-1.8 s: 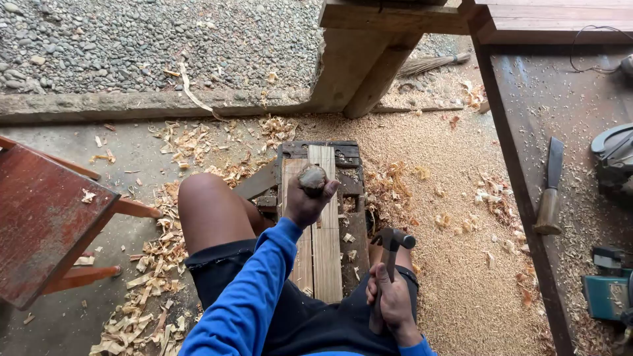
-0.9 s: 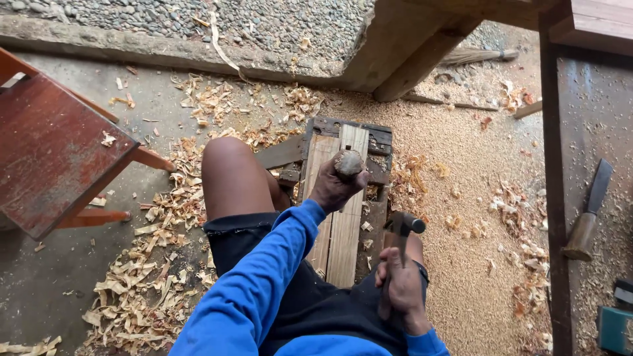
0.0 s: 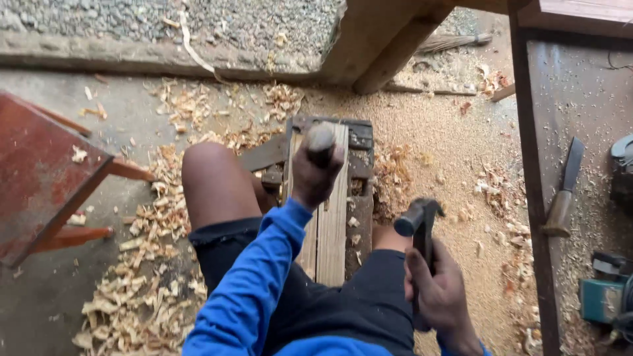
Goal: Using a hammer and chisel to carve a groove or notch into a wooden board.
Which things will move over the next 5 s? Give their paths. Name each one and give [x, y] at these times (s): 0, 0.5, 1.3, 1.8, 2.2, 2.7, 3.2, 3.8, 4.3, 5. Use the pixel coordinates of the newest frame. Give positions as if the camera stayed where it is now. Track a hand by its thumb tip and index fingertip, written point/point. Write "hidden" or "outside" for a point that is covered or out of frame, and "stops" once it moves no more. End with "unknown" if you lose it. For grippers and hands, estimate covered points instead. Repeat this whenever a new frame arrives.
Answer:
claw hammer: [422, 252] [408, 264] [428, 296] [532, 251] [556, 203] [430, 270] [406, 283] [399, 276] [417, 250] [449, 193]
narrow wooden-handled chisel: [319, 158] [381, 152] [394, 184] [389, 234] stops
wide wooden-handled chisel: [565, 191] [565, 191] [565, 191] [565, 191] [579, 185] [403, 215] [346, 180] [365, 175] [380, 175] [358, 178]
left hand: [340, 155]/[331, 143] [347, 175]/[345, 169] [362, 239]/[388, 237] [336, 263]/[352, 241] unknown
right hand: [413, 253]/[409, 256] [398, 261]/[393, 269] [427, 280]/[418, 286] [510, 236]/[513, 249] [542, 206]/[556, 202] [416, 269]/[415, 266] [391, 274]/[392, 281] [381, 269]/[382, 278] [404, 245]/[403, 246] [438, 203]/[446, 200]

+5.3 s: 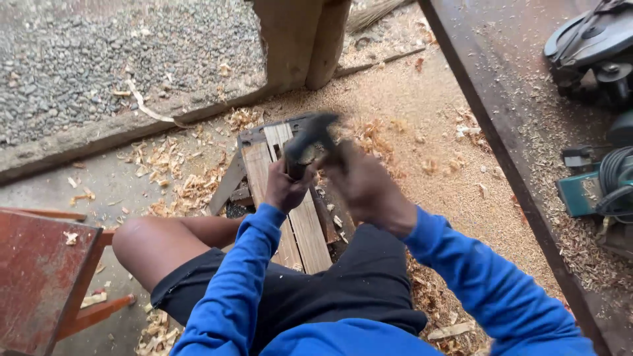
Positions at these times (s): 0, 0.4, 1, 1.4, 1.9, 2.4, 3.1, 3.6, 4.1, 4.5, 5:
claw hammer: [331, 153] [390, 143] [315, 192] [365, 197] [362, 182] [327, 184] [359, 206] [366, 226] [346, 170] [438, 109] [349, 205]
wide wooden-handled chisel: [294, 178] [288, 186] [283, 201] [272, 149] [292, 172] [281, 186] [284, 149] [296, 167] [289, 172] [287, 179] [289, 171]
left hand: [315, 167]/[310, 164] [311, 180]/[306, 180] [303, 191]/[303, 185] [295, 140]/[285, 149] [312, 172]/[308, 172] [303, 177]/[296, 172] [311, 144]/[302, 141] [318, 162]/[312, 158] [307, 171]/[305, 170] [308, 176]/[303, 174] [303, 158]/[300, 151]
right hand: [330, 163]/[334, 159] [333, 165]/[333, 150] [311, 207]/[328, 196] [348, 201]/[350, 208] [352, 195]/[350, 196] [320, 191]/[333, 186] [343, 211]/[351, 219] [355, 223]/[352, 229] [334, 179]/[335, 170] [377, 161]/[363, 154] [338, 218]/[343, 212]

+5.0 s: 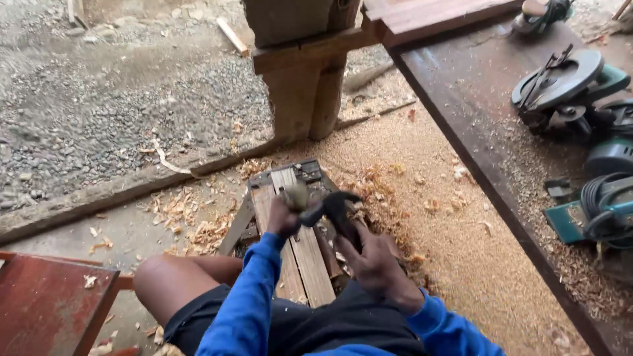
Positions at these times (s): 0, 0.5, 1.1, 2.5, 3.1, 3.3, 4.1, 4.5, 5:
claw hammer: [346, 229] [355, 229] [332, 190] [358, 187] [338, 160] [453, 149] [373, 242] [448, 111] [461, 95]
wide wooden-handled chisel: [293, 206] [289, 193] [294, 205] [290, 188] [288, 198] [290, 197] [285, 181] stops
left hand: [305, 194]/[302, 188] [309, 184]/[301, 184] [311, 199]/[307, 198] [309, 183]/[305, 181] [308, 191]/[304, 191] [310, 190]/[305, 190] [304, 174]/[299, 178] [305, 176]/[300, 179] [309, 179]/[302, 179]
right hand: [337, 240]/[342, 237] [344, 236]/[341, 237] [321, 206]/[324, 200] [354, 200]/[351, 208] [333, 176]/[333, 175] [374, 170]/[357, 163] [367, 241]/[366, 253] [401, 146]/[379, 141] [386, 142]/[370, 136]

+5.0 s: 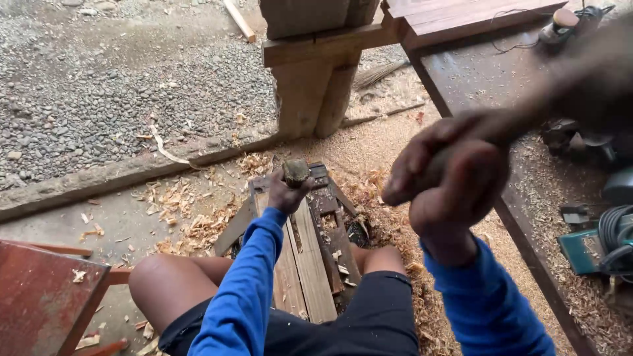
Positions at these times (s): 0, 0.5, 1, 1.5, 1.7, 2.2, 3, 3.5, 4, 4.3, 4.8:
claw hammer: [504, 124] [373, 273] [391, 295] [366, 297] [365, 267] [315, 230] [354, 256] [382, 267] [397, 280] [381, 273] [412, 217]
wide wooden-handled chisel: [293, 183] [272, 163] [273, 218] [281, 228] [277, 223] [283, 218] [261, 229] [316, 234] [273, 226] [278, 223] [282, 212]
left hand: [314, 181]/[307, 180] [285, 138]/[280, 142] [296, 207]/[284, 201] [302, 217]/[296, 217] [298, 215]/[292, 211] [300, 214]/[293, 203] [269, 213]/[268, 215] [332, 234]/[327, 227] [294, 221]/[288, 215] [299, 218]/[288, 209] [297, 207]/[294, 197]
right hand: [414, 165]/[394, 154] [361, 274]/[356, 279] [386, 297]/[384, 312] [361, 298]/[361, 313] [363, 276]/[362, 289] [316, 247]/[333, 239] [341, 270]/[349, 272] [377, 273]/[374, 291] [392, 290]/[385, 303] [377, 284]/[371, 298] [388, 246]/[373, 237]

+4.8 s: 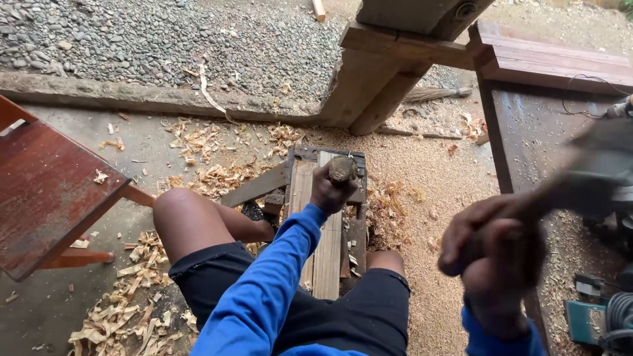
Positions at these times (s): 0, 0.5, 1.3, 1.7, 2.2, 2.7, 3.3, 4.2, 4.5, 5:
claw hammer: [529, 208] [429, 170] [413, 276] [424, 232] [410, 284] [403, 285] [559, 217] [389, 208] [395, 241] [402, 231]
wide wooden-handled chisel: [338, 180] [336, 179] [348, 204] [337, 185] [357, 193] [330, 189] [342, 180] [311, 211] [316, 206] [311, 178]
left hand: [356, 181]/[353, 171] [355, 179]/[350, 169] [372, 208]/[365, 189] [357, 187]/[353, 178] [370, 204]/[376, 192] [351, 190]/[343, 180] [361, 179]/[357, 174] [329, 200]/[325, 199] [327, 199]/[328, 193] [318, 160]/[322, 160]
right hand: [499, 226]/[468, 218] [407, 201]/[411, 196] [403, 279]/[396, 296] [420, 242]/[405, 255] [409, 287]/[397, 301] [401, 287]/[390, 299] [499, 216]/[465, 208] [379, 224]/[383, 226] [387, 252]/[384, 261] [396, 241]/[390, 251]

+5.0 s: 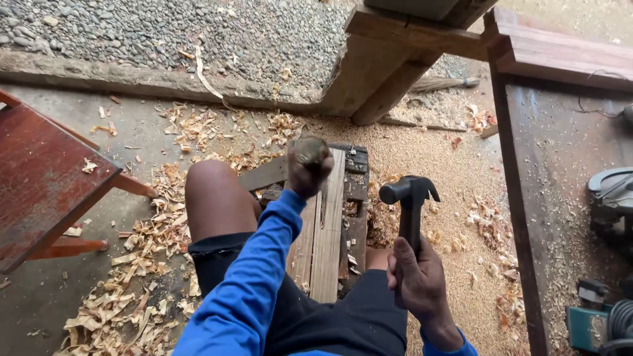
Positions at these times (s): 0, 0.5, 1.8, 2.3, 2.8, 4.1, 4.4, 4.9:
claw hammer: [409, 229] [407, 222] [522, 153] [406, 229] [401, 287] [525, 237] [405, 229] [408, 282]
wide wooden-handled chisel: [313, 169] [321, 174] [347, 168] [308, 170] [308, 189] [343, 182] [299, 175] [299, 160]
left hand: [321, 150]/[325, 150] [343, 169]/[329, 157] [366, 167]/[360, 155] [318, 164]/[317, 165] [324, 177]/[321, 171] [363, 182]/[355, 166] [314, 169]/[312, 169] [320, 149]/[315, 146]
right hand: [403, 239]/[395, 249] [401, 235]/[393, 241] [475, 183]/[470, 181] [393, 246]/[394, 256] [393, 293]/[386, 307] [443, 236]/[435, 221] [393, 247]/[401, 252] [399, 290]/[394, 298]

